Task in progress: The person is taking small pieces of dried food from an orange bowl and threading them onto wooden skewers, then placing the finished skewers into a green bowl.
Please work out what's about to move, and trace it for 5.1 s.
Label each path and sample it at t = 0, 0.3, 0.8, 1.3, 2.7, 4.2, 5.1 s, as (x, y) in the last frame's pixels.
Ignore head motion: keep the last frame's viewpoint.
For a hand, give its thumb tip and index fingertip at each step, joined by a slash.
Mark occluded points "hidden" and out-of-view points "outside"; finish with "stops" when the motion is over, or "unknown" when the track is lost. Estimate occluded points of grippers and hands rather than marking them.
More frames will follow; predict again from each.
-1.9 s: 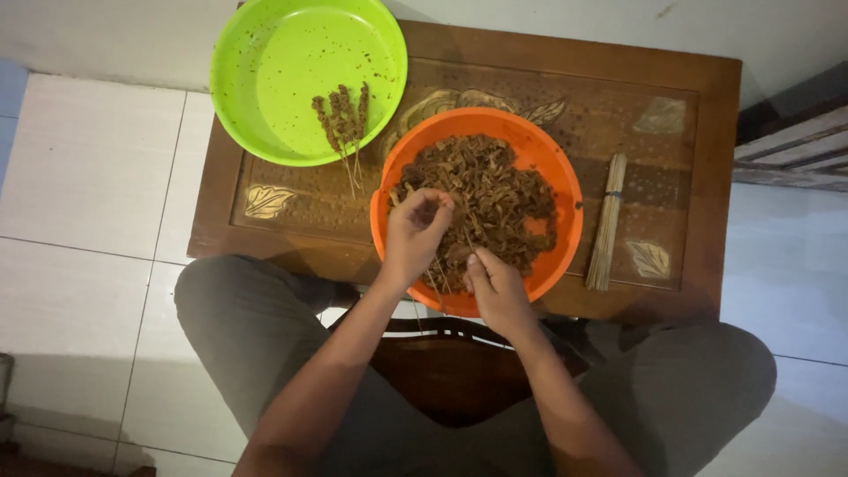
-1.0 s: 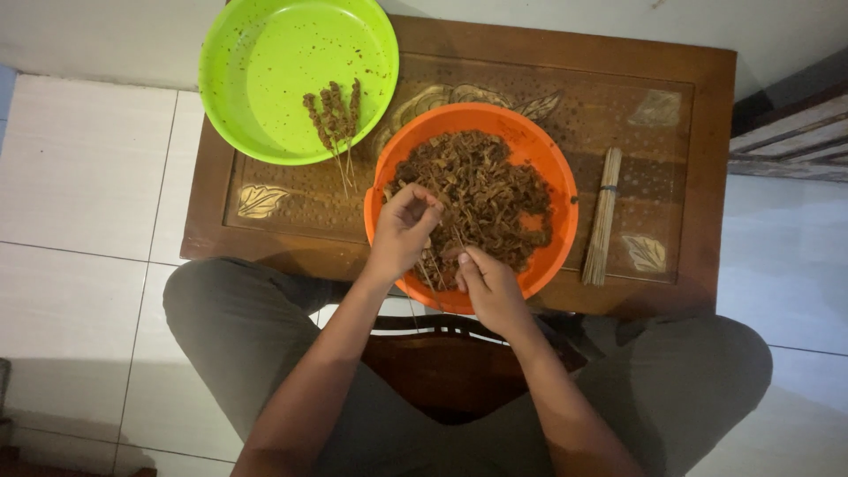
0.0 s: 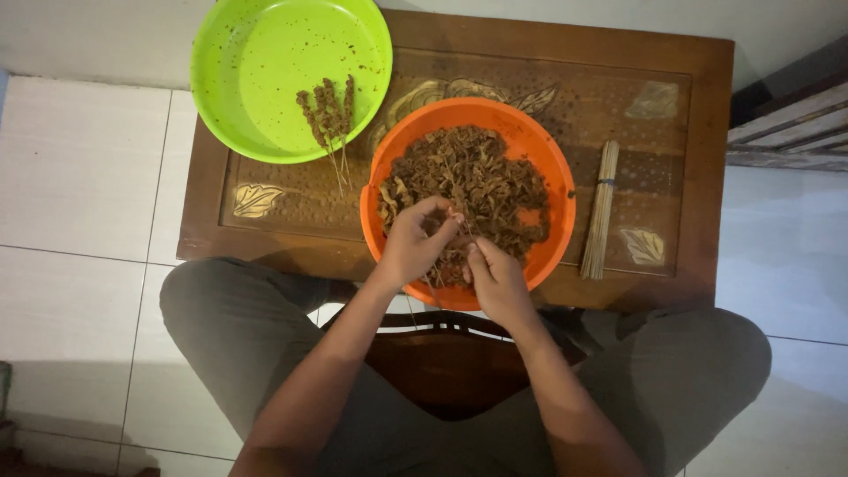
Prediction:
wooden skewer with food pieces: (466, 227) (457, 226) (456, 225) (449, 230) (460, 226) (656, 170) (613, 169)
small brown dried food piece: (456, 213) (440, 197) (438, 200) (434, 213) (443, 205) hidden hidden
left hand: (457, 219)/(460, 220) (444, 199)/(443, 192) (438, 204)/(441, 202) (434, 216)/(431, 212) (447, 213)/(451, 208) (431, 185)/(424, 175) (452, 158)/(441, 149)
right hand: (477, 249)/(458, 258) (468, 249)/(453, 256) (467, 252)/(452, 258) (458, 254)/(450, 268) (473, 247)/(459, 256) (650, 202)/(615, 198) (615, 207)/(583, 203)

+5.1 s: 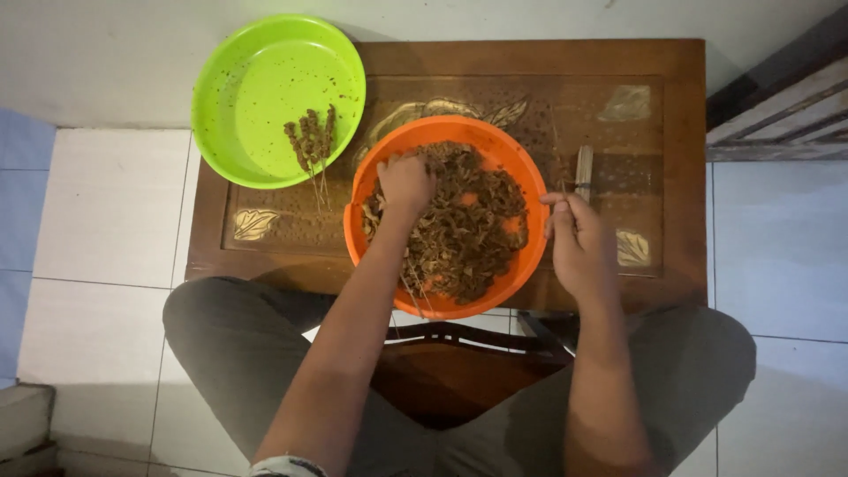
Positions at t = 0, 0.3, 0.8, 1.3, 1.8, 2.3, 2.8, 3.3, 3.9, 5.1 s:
wooden skewer with food pieces: (560, 172) (559, 172) (557, 175) (554, 174) (552, 173) (551, 173) (549, 171) (553, 171) (553, 173) (540, 174)
left hand: (432, 173)/(422, 165) (434, 199)/(428, 195) (462, 177)/(465, 164) (452, 193)/(449, 189) (467, 175)/(467, 175) (459, 276)/(456, 265) (498, 270)/(506, 258) (512, 250)/(514, 243) (500, 262)/(497, 255) (463, 236)/(466, 224)

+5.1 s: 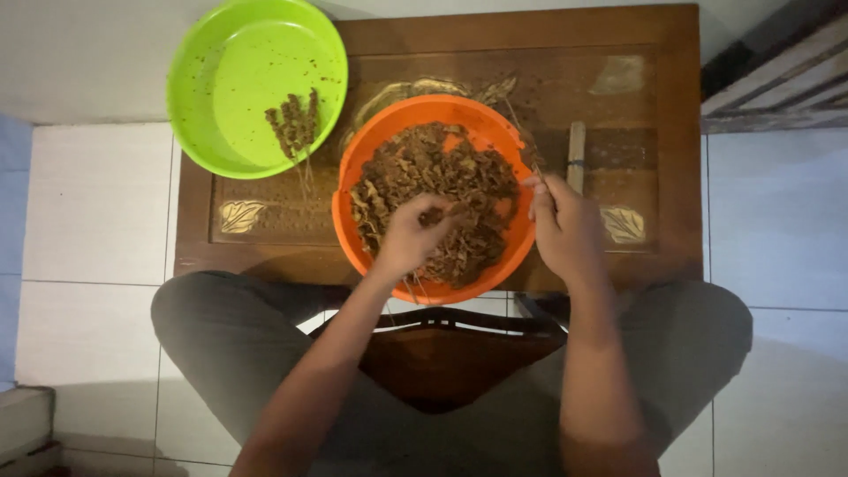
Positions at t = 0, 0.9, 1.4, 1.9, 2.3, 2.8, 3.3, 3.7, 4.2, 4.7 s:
wooden skewer with food pieces: (529, 151) (428, 215) (425, 215) (428, 216) stops
small bunch of brown dried food pieces: (448, 212) (363, 179) (366, 183) (368, 185) (377, 185) (366, 174) (376, 181) (385, 186) (373, 175) (379, 180)
left hand: (453, 219)/(455, 207) (373, 178)/(369, 169) (377, 178)/(372, 172) (379, 180)/(375, 176) (392, 185)/(385, 180) (375, 179)/(374, 170) (380, 184)/(379, 175) (392, 191)/(391, 183) (382, 181)/(384, 177) (390, 190)/(383, 175)
right hand: (543, 188)/(522, 189) (450, 242)/(440, 251) (450, 237)/(450, 269) (451, 236)/(450, 264) (450, 235)/(442, 256) (450, 235)/(443, 240) (450, 232)/(450, 261) (452, 233)/(451, 260) (458, 235)/(456, 260) (458, 237)/(451, 251)

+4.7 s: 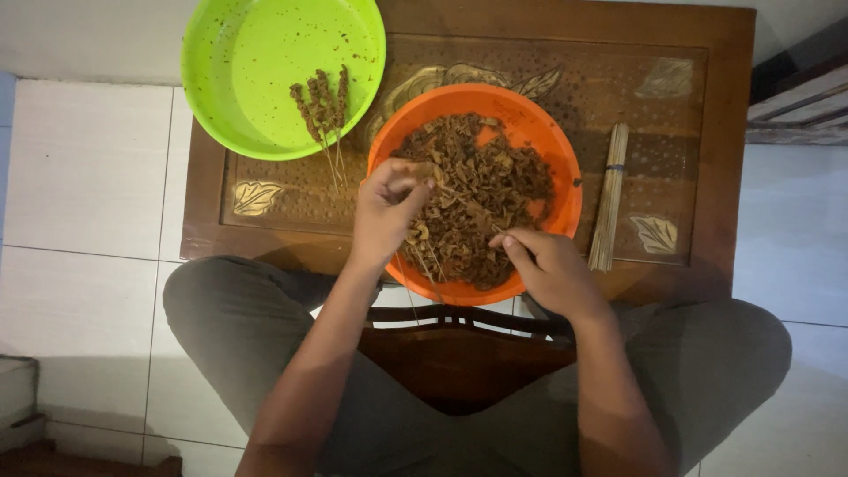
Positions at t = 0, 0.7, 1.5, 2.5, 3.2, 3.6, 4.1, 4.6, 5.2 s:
wooden skewer with food pieces: (480, 216) (480, 212) (481, 215) (464, 220) (466, 217) (460, 216) (461, 215) (466, 204) (457, 215)
left hand: (433, 185)/(428, 168) (440, 187)/(439, 178) (428, 175)/(431, 174) (419, 180)/(423, 176) (422, 172)/(424, 174) (409, 173)/(411, 180) (417, 185)/(418, 188) (428, 175)/(434, 169) (432, 188)/(434, 191)
right hand: (506, 241)/(494, 254) (503, 233)/(501, 268) (510, 230)/(517, 273) (491, 241)/(478, 261) (491, 231)/(482, 262) (482, 231)/(486, 271) (487, 236)/(475, 264) (485, 230)/(475, 252) (478, 235)/(464, 253)

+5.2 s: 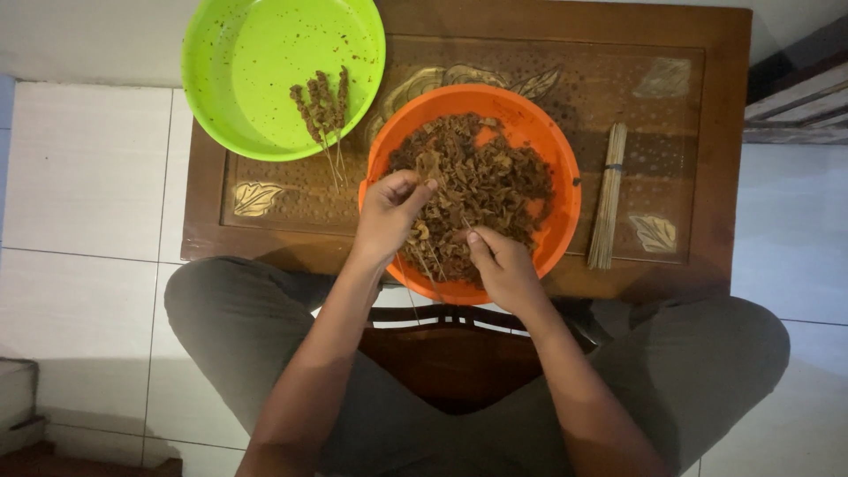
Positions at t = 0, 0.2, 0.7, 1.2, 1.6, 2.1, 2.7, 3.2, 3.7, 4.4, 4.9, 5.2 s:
wooden skewer with food pieces: (456, 215) (456, 215) (450, 215) (451, 216) (461, 211) (462, 210) (476, 198) (472, 191) (493, 147) (508, 154) (506, 151) (500, 154)
small bunch of brown dried food pieces: (428, 167) (431, 177) (420, 166) (420, 172) (432, 180) (447, 188) (469, 168) (468, 155) (492, 93) (506, 100) (504, 98) (496, 98)
left hand: (431, 188)/(432, 191) (434, 192)/(434, 193) (420, 179)/(422, 171) (423, 175)/(427, 173) (437, 187)/(443, 197) (459, 202)/(458, 204) (473, 203)/(475, 193) (469, 206)/(471, 196) (486, 174)/(488, 162) (521, 145)/(521, 138) (509, 134)/(509, 126) (504, 111)/(502, 110)
right hand: (477, 235)/(463, 252) (477, 235)/(462, 255) (472, 239)/(457, 252) (473, 237)/(458, 242) (476, 232)/(472, 262) (480, 236)/(463, 252) (477, 230)/(460, 239) (475, 233)/(453, 238) (494, 200)/(476, 186) (510, 208)/(497, 187) (516, 202)/(491, 189) (509, 210)/(490, 197)

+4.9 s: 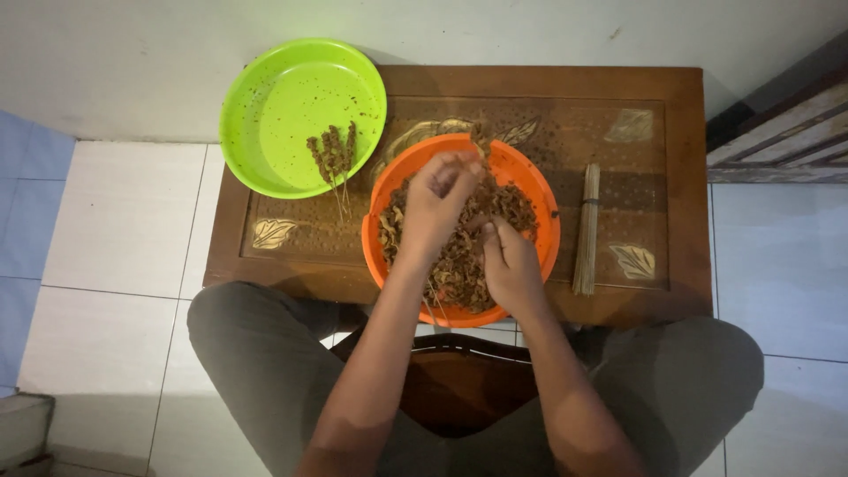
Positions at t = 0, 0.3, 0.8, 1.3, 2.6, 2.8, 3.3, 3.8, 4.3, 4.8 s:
wooden skewer with food pieces: (481, 183) (476, 185) (475, 188) (478, 197) (527, 196) (538, 193) (538, 187) (533, 189) (536, 186) (513, 199)
small bunch of brown dried food pieces: (477, 140) (470, 140) (470, 148) (470, 159) (521, 168) (535, 167) (537, 158) (530, 159) (533, 160) (507, 173)
left hand: (479, 167)/(481, 162) (475, 150)/(475, 150) (463, 166)/(469, 170) (461, 159)/(464, 157) (474, 291)/(475, 281) (481, 281)/(481, 271) (497, 231)/(497, 226) (472, 255)/(471, 245) (491, 202)/(491, 199) (439, 251)/(450, 239)
right hand: (493, 226)/(473, 217) (486, 232)/(471, 223) (489, 233)/(478, 222) (488, 235)/(463, 233) (532, 227)/(508, 230) (541, 225)/(518, 229) (542, 222)/(517, 224) (538, 223)/(512, 226) (542, 221)/(515, 222) (523, 231)/(502, 232)

